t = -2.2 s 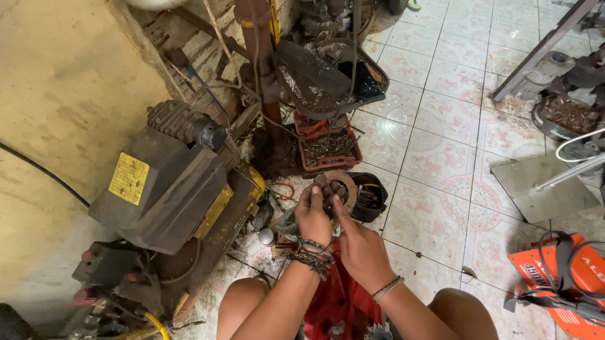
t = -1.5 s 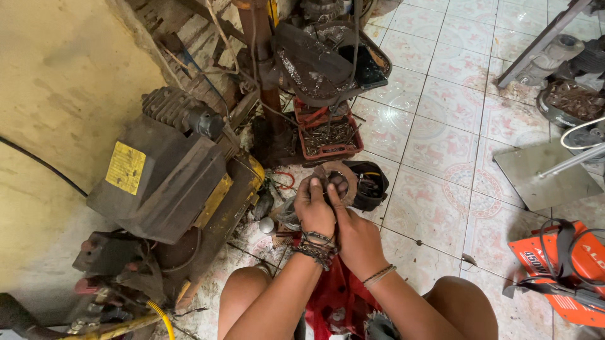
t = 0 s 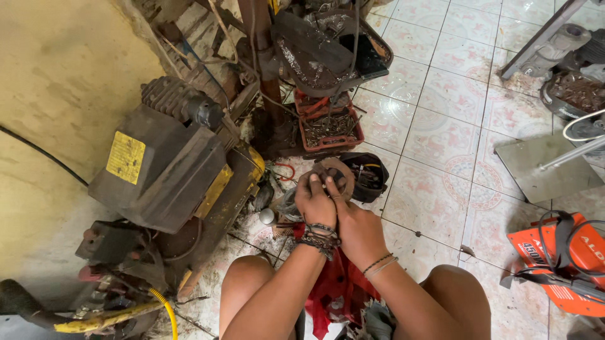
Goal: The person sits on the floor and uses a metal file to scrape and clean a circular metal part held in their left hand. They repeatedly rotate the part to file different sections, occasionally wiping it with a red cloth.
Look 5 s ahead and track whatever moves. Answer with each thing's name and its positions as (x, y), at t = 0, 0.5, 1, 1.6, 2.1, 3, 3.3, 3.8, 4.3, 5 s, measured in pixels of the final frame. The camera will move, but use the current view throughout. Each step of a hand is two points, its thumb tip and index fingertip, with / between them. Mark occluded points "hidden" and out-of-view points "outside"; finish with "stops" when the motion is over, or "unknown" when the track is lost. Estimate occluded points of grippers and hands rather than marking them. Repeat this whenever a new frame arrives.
long flat metal file: (335, 191) (335, 190) (332, 191) (330, 194) (332, 193) (347, 196) (346, 197) (343, 201) (341, 203) (342, 198)
left hand: (313, 177)/(318, 172) (313, 176)/(319, 172) (312, 176)/(316, 173) (307, 175)/(311, 170) (309, 176)/(316, 172) (308, 174)/(316, 175) (311, 173)/(317, 175) (313, 171)/(316, 175) (315, 172)/(318, 177) (305, 165)/(313, 175)
right hand: (344, 221)/(329, 178) (345, 219)/(328, 179) (344, 219)/(326, 182) (342, 223)/(325, 183) (343, 218)/(325, 180) (353, 207)/(340, 177) (352, 207)/(338, 179) stops

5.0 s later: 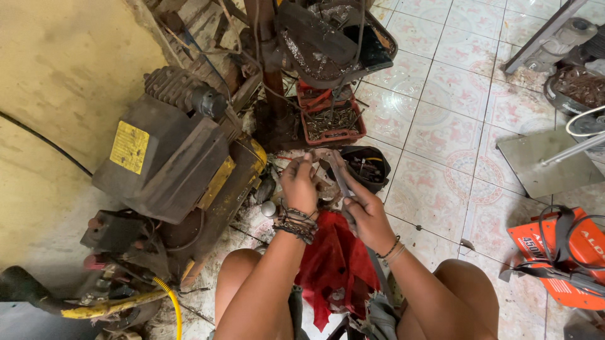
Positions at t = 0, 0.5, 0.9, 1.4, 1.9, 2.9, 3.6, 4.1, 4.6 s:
rusty flat metal ring: (321, 173) (311, 179) (309, 190) (314, 196) (326, 199) (332, 207) (352, 213) (350, 211) (343, 209)
long flat metal file: (344, 189) (345, 180) (335, 192) (335, 195) (366, 207) (354, 217) (350, 225) stops
left hand: (308, 156)/(315, 166) (294, 161)/(307, 163) (290, 166)/(303, 167) (296, 171)/(310, 181) (317, 184)/(320, 183) (331, 202)/(334, 204) (333, 199)/(337, 205) (330, 196)/(332, 204) (320, 194)/(327, 199)
right hand: (350, 199)/(341, 170) (352, 196)/(344, 166) (339, 208)/(324, 178) (344, 209)/(329, 180) (371, 226)/(368, 192) (360, 230)/(353, 201) (360, 241)/(351, 214) (359, 243)/(348, 215) (362, 245)/(355, 222)

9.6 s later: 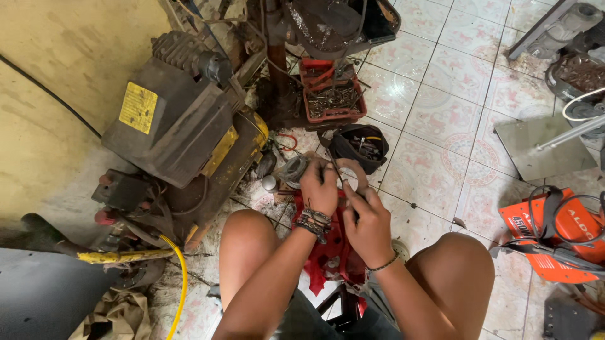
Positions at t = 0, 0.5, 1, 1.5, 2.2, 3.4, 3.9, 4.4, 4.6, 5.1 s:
left hand: (326, 164)/(331, 169) (314, 158)/(322, 165) (311, 158)/(320, 167) (317, 159)/(324, 168) (319, 161)/(322, 168) (318, 162)/(324, 170) (321, 163)/(326, 170) (322, 161)/(326, 167) (327, 163)/(330, 169) (320, 160)/(324, 168)

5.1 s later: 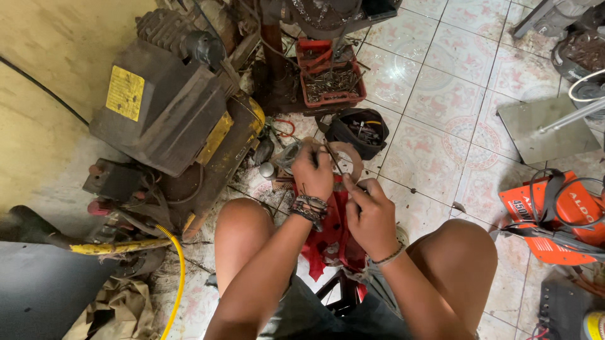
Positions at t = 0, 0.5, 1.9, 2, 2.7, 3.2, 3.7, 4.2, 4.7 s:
long flat metal file: (344, 176) (341, 178) (359, 172) (359, 174) (360, 181) (356, 183) (354, 184) (361, 177) (359, 183)
right hand: (356, 194)/(345, 176) (355, 199)/(342, 182) (365, 188)/(359, 166) (363, 190)/(356, 169) (368, 190)/(359, 171) (365, 192)/(353, 175) (364, 192)/(354, 176) (373, 190)/(364, 171) (366, 192)/(356, 175)

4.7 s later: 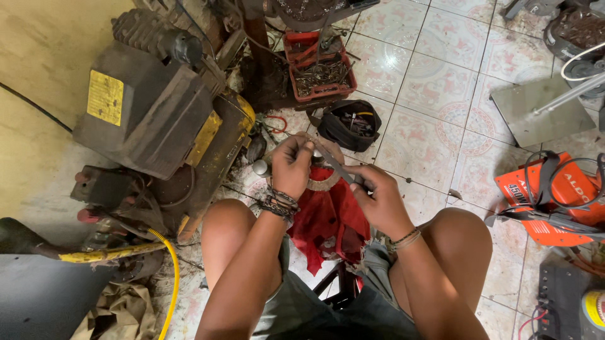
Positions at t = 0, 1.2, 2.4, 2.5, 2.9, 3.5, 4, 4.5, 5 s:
long flat metal file: (346, 176) (334, 182) (328, 181) (327, 179) (330, 184) (333, 184) (339, 190) (336, 171) (330, 171)
left hand: (306, 141)/(310, 150) (302, 143)/(309, 147) (293, 143)/(305, 149) (293, 144)/(304, 150) (289, 143)/(305, 143) (301, 142)/(309, 142) (291, 143)/(304, 146) stops
right hand: (354, 185)/(342, 168) (339, 190)/(330, 170) (335, 192)/(324, 171) (333, 192)/(323, 171) (336, 194)/(330, 174) (337, 190)/(331, 169) (339, 189)/(332, 169) (343, 180)/(336, 162) (338, 183)/(328, 166)

